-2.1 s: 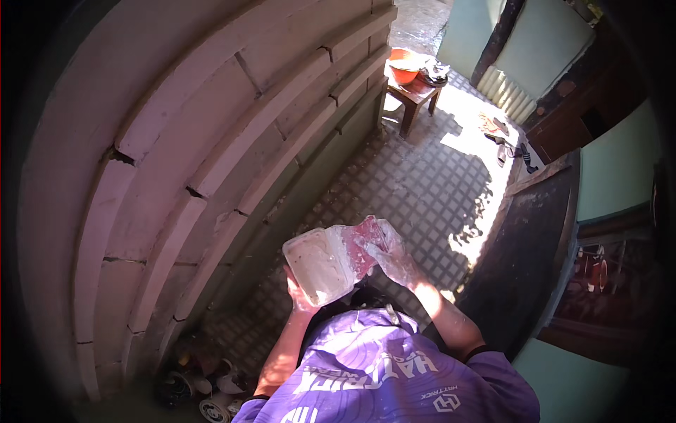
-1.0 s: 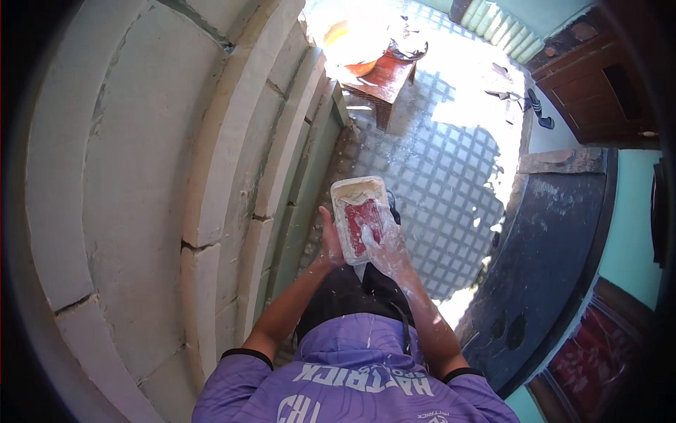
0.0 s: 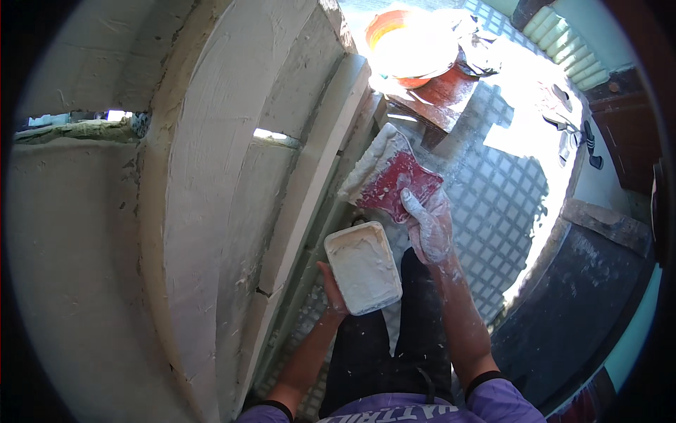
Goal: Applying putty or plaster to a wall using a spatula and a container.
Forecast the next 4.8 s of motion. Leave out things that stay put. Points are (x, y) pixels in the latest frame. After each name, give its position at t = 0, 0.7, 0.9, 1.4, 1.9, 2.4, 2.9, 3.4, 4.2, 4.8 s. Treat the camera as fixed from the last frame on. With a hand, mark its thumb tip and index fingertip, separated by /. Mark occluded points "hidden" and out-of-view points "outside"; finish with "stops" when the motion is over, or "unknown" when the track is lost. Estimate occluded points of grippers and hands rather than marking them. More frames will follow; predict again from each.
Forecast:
white rectangular putty container: (362, 268) (350, 295) (358, 297) (361, 299) (355, 291) (349, 275) (354, 281) (356, 287) (364, 288) (360, 274)
red putty spatula: (389, 177) (301, 120) (341, 34) (346, 27) (324, 43) (314, 70) (328, 50) (297, 97) (362, 31) (311, 82)
left hand: (316, 262)/(351, 245) (304, 289)/(340, 271) (310, 289)/(347, 273) (312, 289)/(348, 274) (308, 286)/(344, 272) (297, 281)/(356, 248) (306, 285)/(361, 256) (308, 288)/(350, 267) (315, 282)/(360, 272) (315, 272)/(347, 255)
right hand: (403, 194)/(404, 172) (335, 141)/(320, 107) (352, 75)/(353, 45) (361, 74)/(358, 49) (325, 82)/(324, 43) (323, 94)/(314, 49) (333, 89)/(326, 49) (299, 138)/(288, 92) (369, 59)/(364, 20) (318, 114)/(315, 80)

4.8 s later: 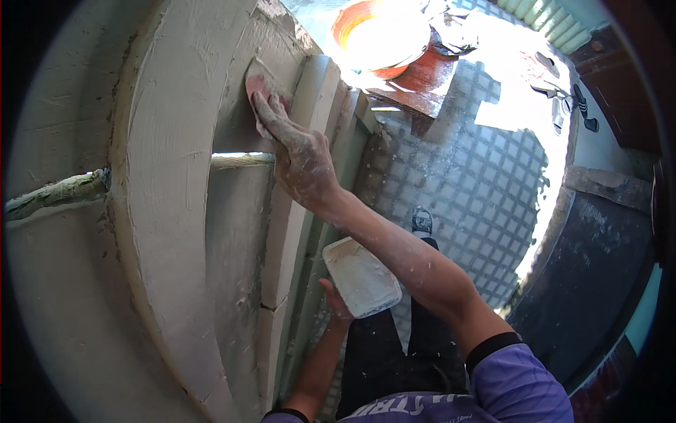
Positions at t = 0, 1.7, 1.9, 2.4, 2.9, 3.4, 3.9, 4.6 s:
white rectangular putty container: (361, 277) (372, 223) (370, 224) (373, 223) (365, 225) (363, 256) (356, 272) (370, 265)
red putty spatula: (266, 97) (373, 235) (375, 231) (377, 231) (368, 231) (341, 147) (289, 103) (257, 178)
left hand: (315, 281)/(346, 259) (329, 226)/(367, 202) (326, 225)/(363, 203) (331, 226)/(368, 205) (323, 228)/(364, 207) (322, 255)/(355, 238) (324, 266)/(350, 249) (330, 271)/(357, 256)
right hand: (281, 128)/(270, 95) (376, 236)/(374, 216) (373, 230)/(370, 215) (381, 232)/(379, 218) (375, 220)/(372, 206) (351, 168)/(345, 136) (294, 149)/(290, 101) (278, 208)/(255, 168)

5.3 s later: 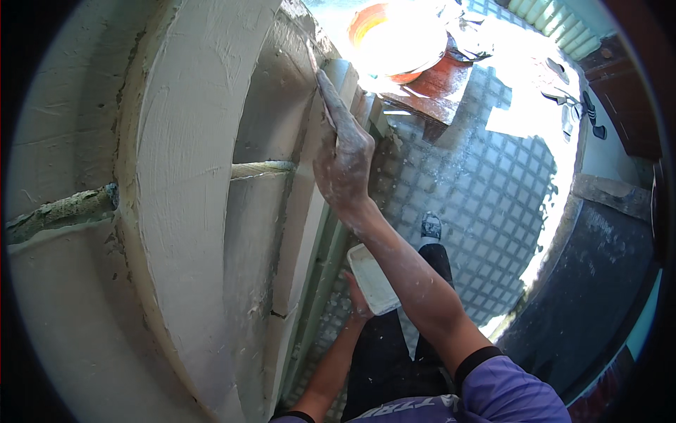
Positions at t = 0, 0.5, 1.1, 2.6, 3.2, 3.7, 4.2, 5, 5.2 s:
red putty spatula: (320, 82) (282, 82) (268, 118) (304, 131) (342, 71) (332, 78) (340, 67) (289, 189) (297, 60)
right hand: (317, 120)/(319, 85) (289, 116)/(281, 73) (281, 146)/(260, 115) (300, 146)/(295, 116) (336, 106)/(329, 52) (332, 113)/(328, 70) (343, 93)/(334, 54) (319, 191)/(288, 158) (303, 86)/(288, 46)

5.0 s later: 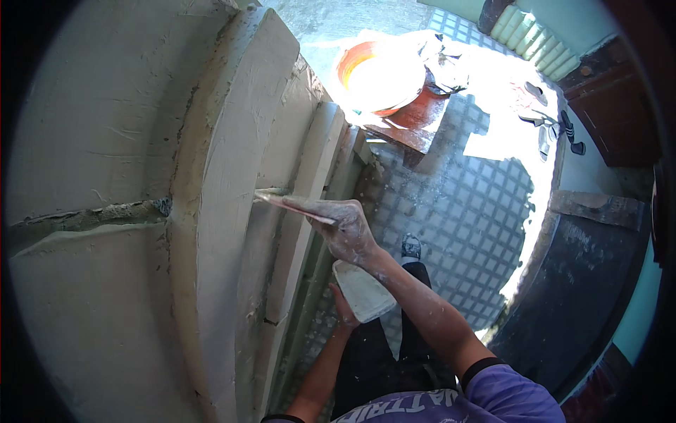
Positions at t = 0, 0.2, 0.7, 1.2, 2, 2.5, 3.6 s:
white rectangular putty container: (364, 288) (368, 288) (366, 303) (367, 295) (374, 250) (374, 248) (362, 251)
red putty spatula: (294, 206) (305, 102) (287, 159) (262, 197) (377, 259) (375, 259) (362, 251)
left hand: (326, 285)/(353, 271) (331, 286)/(360, 270) (334, 299)/(359, 286) (347, 303)/(362, 292) (332, 247)/(369, 233) (333, 247)/(367, 231) (324, 249)/(356, 234)
right hand: (318, 209)/(295, 181) (309, 124)/(299, 90) (298, 182)/(291, 154) (276, 211)/(267, 188) (379, 270)/(378, 250) (380, 269)/(375, 249) (364, 256)/(363, 239)

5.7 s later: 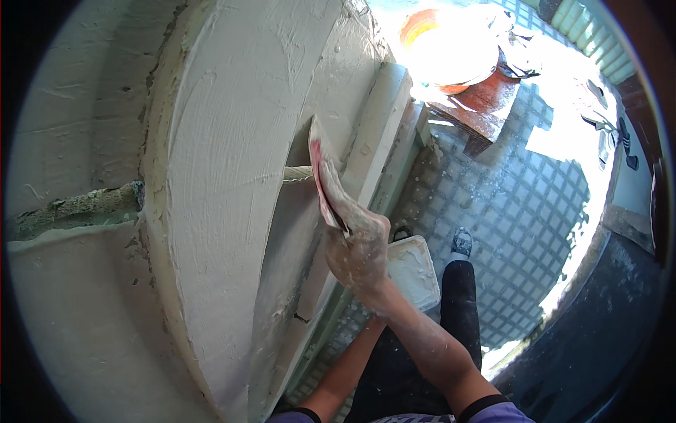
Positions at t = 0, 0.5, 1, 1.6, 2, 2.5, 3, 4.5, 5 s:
white rectangular putty container: hidden hidden hidden (411, 274) (404, 277) (404, 278) (405, 275) (397, 279) (402, 281)
red putty spatula: (323, 174) (333, 201) (428, 74) (393, 71) (385, 111) (359, 129) (402, 70) (309, 129) (322, 202)
right hand: (336, 205)/(334, 165) (321, 226)/(318, 172) (407, 106)/(407, 70) (386, 90)/(389, 96) (376, 132)/(374, 137) (355, 151)/(355, 149) (402, 80)/(404, 74) (314, 160)/(306, 123) (330, 232)/(314, 199)

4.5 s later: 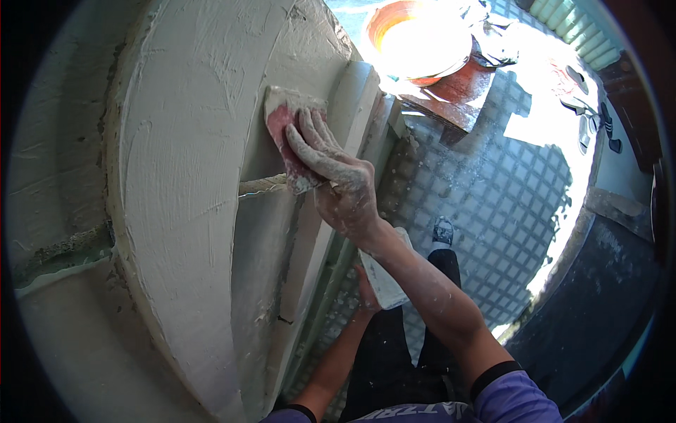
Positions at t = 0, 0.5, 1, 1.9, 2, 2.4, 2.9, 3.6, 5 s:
white rectangular putty container: (388, 272) (392, 274) (396, 275) (393, 280) (394, 272) (387, 292) (381, 317) (416, 341) (340, 344)
red putty spatula: (295, 135) (310, 203) (353, 183) (307, 237) (354, 163) (325, 211) (368, 211) (422, 381) (366, 277)
right hand: (300, 164)/(291, 131) (319, 231)/(302, 200) (368, 197)/(357, 171) (324, 236)/(299, 213) (360, 185)/(352, 153) (331, 203)/(315, 180) (377, 235)/(369, 218) (427, 381)/(423, 364) (381, 292)/(384, 267)

